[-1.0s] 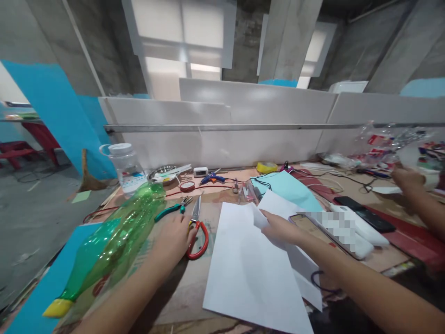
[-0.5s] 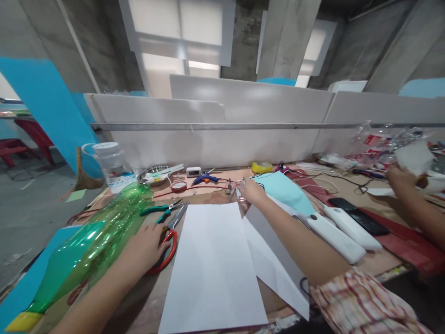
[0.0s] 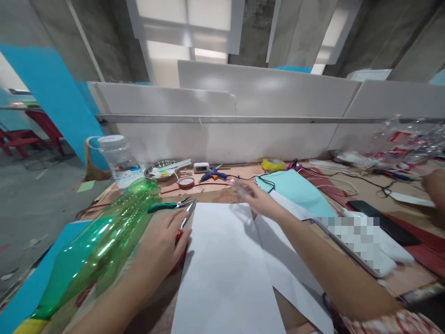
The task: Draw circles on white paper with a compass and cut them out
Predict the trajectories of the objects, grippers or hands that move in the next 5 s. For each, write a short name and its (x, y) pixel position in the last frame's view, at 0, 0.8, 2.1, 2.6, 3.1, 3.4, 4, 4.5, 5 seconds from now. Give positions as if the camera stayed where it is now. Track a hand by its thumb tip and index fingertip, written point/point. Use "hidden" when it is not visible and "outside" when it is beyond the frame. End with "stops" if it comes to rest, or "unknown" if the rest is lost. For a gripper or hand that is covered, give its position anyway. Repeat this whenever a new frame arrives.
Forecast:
clear plastic compass case: (240, 188) (221, 228) (221, 237) (217, 233) (217, 234) (219, 227) (220, 228) (227, 230) (230, 239)
red and grey drawing compass: hidden (219, 229) (221, 239) (216, 233) (216, 234) (218, 227) (220, 229) (227, 236) (231, 254)
left hand: (188, 229)/(188, 212) (224, 236)/(215, 215) (223, 245)/(223, 233) (221, 241)/(219, 218) (216, 243)/(218, 218) (223, 225)/(216, 215) (227, 240)/(218, 215) (223, 233)/(212, 207) (220, 245)/(221, 245)
right hand: (241, 196)/(235, 184) (227, 238)/(220, 222) (229, 243)/(221, 232) (228, 241)/(219, 233) (227, 240)/(218, 235) (222, 239)/(214, 219) (226, 242)/(215, 219) (236, 216)/(226, 213) (235, 220)/(228, 217)

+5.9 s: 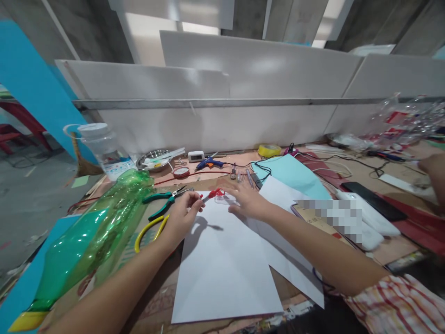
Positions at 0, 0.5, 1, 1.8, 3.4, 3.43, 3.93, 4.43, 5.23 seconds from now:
white paper sheet: (225, 249) (225, 249) (225, 249) (225, 249) (233, 248) (233, 248) (233, 244) stops
clear plastic compass case: (226, 198) (215, 179) stops
red and grey drawing compass: (208, 197) (204, 192) (222, 211) (224, 212) (246, 169) (247, 169) (248, 171) (251, 179) (260, 205)
left hand: (202, 199)/(200, 201) (207, 199)/(205, 198) (226, 216)/(220, 219) (226, 215)/(214, 210) (217, 249)/(206, 218) (217, 248)/(206, 218) (217, 246)/(206, 217) (217, 231)/(208, 205) (212, 233)/(222, 238)
right hand: (231, 207)/(222, 191) (206, 181)/(206, 176) (216, 203)/(210, 197) (220, 202)/(213, 196) (240, 179)/(242, 175) (241, 180)/(243, 176) (243, 187)/(241, 181) unknown

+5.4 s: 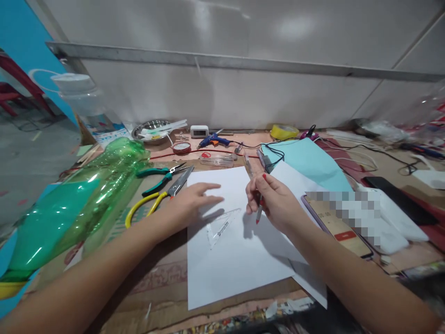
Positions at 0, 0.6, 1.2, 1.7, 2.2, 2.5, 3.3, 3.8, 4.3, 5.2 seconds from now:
red and grey drawing compass: (261, 197) (215, 180) (216, 186) (211, 179) (209, 175) (209, 176) (212, 177) stops
left hand: (208, 203)/(223, 205) (213, 192)/(212, 196) (211, 192)/(212, 190) (211, 182)/(204, 178) (205, 180)/(199, 174) (208, 180)/(200, 174) (208, 184)/(202, 174) (208, 186)/(201, 179) (208, 187)/(200, 178) (207, 190)/(200, 182)
right hand: (257, 174)/(254, 189) (205, 185)/(203, 176) (216, 185)/(211, 170) (213, 189)/(216, 161) (204, 220)/(207, 177) (202, 225)/(203, 183) (202, 235)/(202, 189) (203, 232)/(201, 191) (202, 233)/(201, 191) (202, 236)/(202, 195)

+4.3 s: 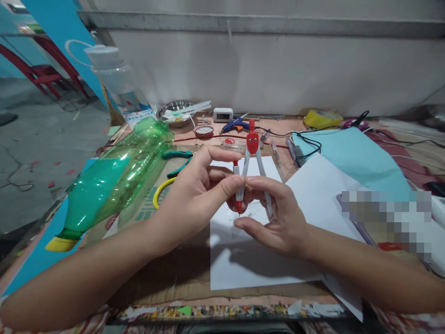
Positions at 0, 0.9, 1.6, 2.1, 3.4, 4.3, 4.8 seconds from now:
right hand: (236, 225)/(244, 181) (236, 228)/(247, 186) (235, 230)/(246, 183) (235, 229)/(247, 184) (235, 230)/(247, 185) (244, 241)/(249, 189) (236, 227)/(245, 185)

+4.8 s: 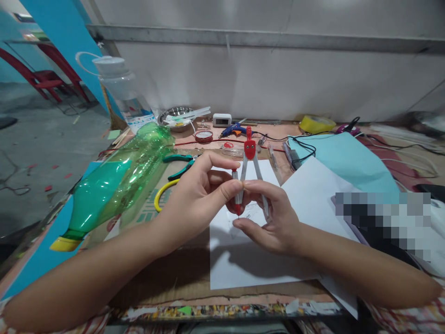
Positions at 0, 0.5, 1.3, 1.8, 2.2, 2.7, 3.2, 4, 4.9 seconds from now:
red and grey drawing compass: (250, 172) (251, 171) (254, 188) (262, 176) (257, 180) (254, 182) (254, 183) (253, 185) (252, 188)
clear triangular set square: (239, 220) (239, 220) (239, 220) (243, 211) (243, 208) (240, 211) (239, 214) (239, 214) (236, 217)
left hand: (246, 180)/(237, 171) (245, 179)/(237, 167) (242, 199)/(246, 189) (235, 232)/(244, 225) (228, 233)/(244, 222) (227, 236)/(242, 225) (226, 243)/(243, 237) (227, 239)/(243, 233) (240, 199)/(240, 187)
right hand: (235, 226)/(242, 185) (234, 227)/(242, 184) (249, 197)/(245, 198) (256, 180)/(258, 183) (252, 185)/(255, 187) (252, 188)/(252, 191) (251, 188)/(251, 191) (250, 191)/(251, 195) (250, 195)/(249, 198)

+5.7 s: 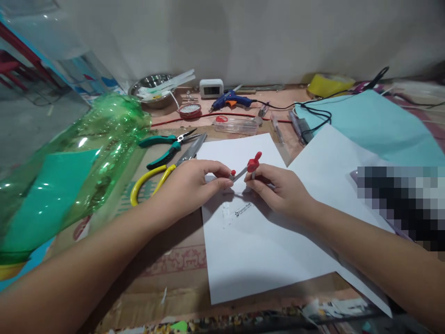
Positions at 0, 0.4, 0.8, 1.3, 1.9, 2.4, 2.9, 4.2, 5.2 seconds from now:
red and grey drawing compass: (246, 173) (242, 173) (241, 173) (240, 173) (240, 174) (240, 174) (239, 174) (238, 173) (252, 150)
left hand: (231, 182)/(232, 183) (229, 183)/(229, 184) (228, 182)/(227, 184) (228, 183)/(228, 185) (228, 185)/(227, 187) (231, 171)/(229, 173) (227, 167)/(226, 172) (226, 163)/(225, 175) (211, 146)/(211, 136)
right hand: (249, 181)/(248, 187) (247, 181)/(246, 187) (246, 181)/(245, 186) (246, 181)/(246, 187) (246, 181)/(245, 188) (246, 181)/(246, 188) (245, 181)/(247, 189) (245, 181)/(246, 188) (251, 163)/(252, 167)

